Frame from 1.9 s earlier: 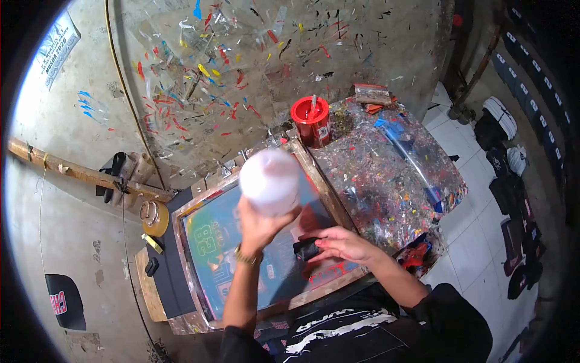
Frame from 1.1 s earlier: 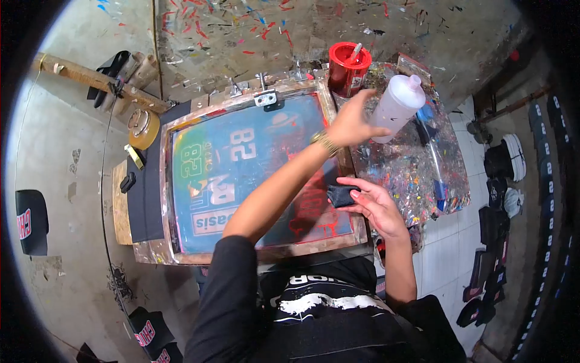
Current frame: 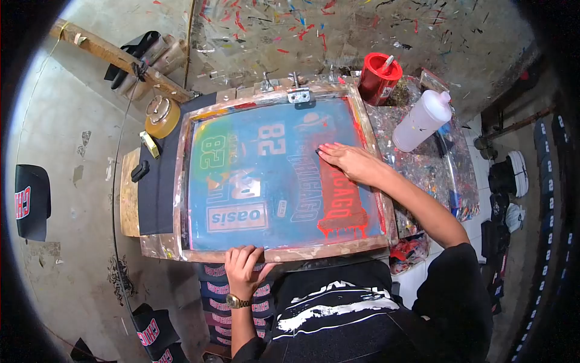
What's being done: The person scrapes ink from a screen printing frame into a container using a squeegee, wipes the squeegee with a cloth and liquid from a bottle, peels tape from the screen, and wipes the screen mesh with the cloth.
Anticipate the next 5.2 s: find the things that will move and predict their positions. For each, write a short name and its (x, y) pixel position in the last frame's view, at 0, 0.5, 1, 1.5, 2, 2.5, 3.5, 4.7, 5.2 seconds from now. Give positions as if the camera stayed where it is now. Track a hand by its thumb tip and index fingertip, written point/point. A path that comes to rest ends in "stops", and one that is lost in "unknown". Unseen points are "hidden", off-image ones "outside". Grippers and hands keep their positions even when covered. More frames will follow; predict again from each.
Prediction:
small black cloth: (323, 152) (328, 219) (321, 213) (352, 209) (360, 206) (336, 182) (316, 159) (319, 225) (311, 223)
right hand: (340, 163)/(320, 151) (341, 230)/(333, 230) (331, 221)/(325, 219) (365, 219)/(354, 217) (370, 209)/(366, 210) (350, 189)/(349, 187) (330, 168)/(323, 166) (328, 238)/(324, 234) (320, 231)/(317, 230)

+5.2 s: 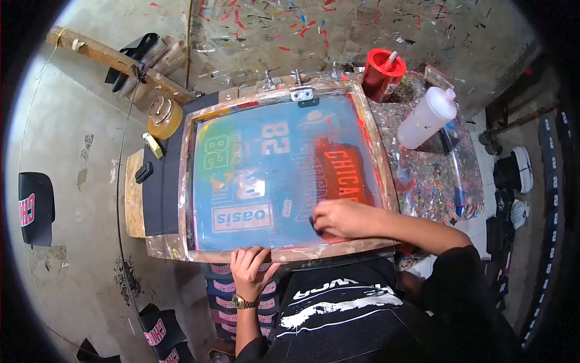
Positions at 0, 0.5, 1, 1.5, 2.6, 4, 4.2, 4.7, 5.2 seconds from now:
small black cloth: (316, 223) (356, 204) (359, 205) (363, 207) (345, 170) (340, 221) (353, 228) (353, 230) (365, 207)
right hand: (325, 231)/(323, 229) (364, 203)/(352, 196) (366, 204)/(360, 201) (372, 208)/(367, 204) (355, 172)/(352, 173) (344, 223)/(339, 221) (359, 229)/(354, 224) (361, 230)/(359, 226) (377, 211)/(374, 209)

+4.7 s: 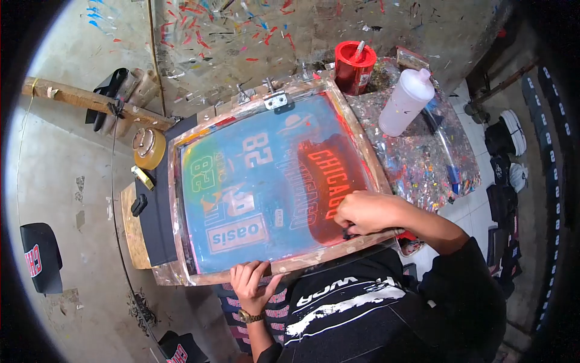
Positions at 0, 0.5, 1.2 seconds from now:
small black cloth: (347, 230) (356, 205) (349, 181)
right hand: (355, 228)/(353, 225) (369, 206)/(365, 205) (356, 178)/(354, 174)

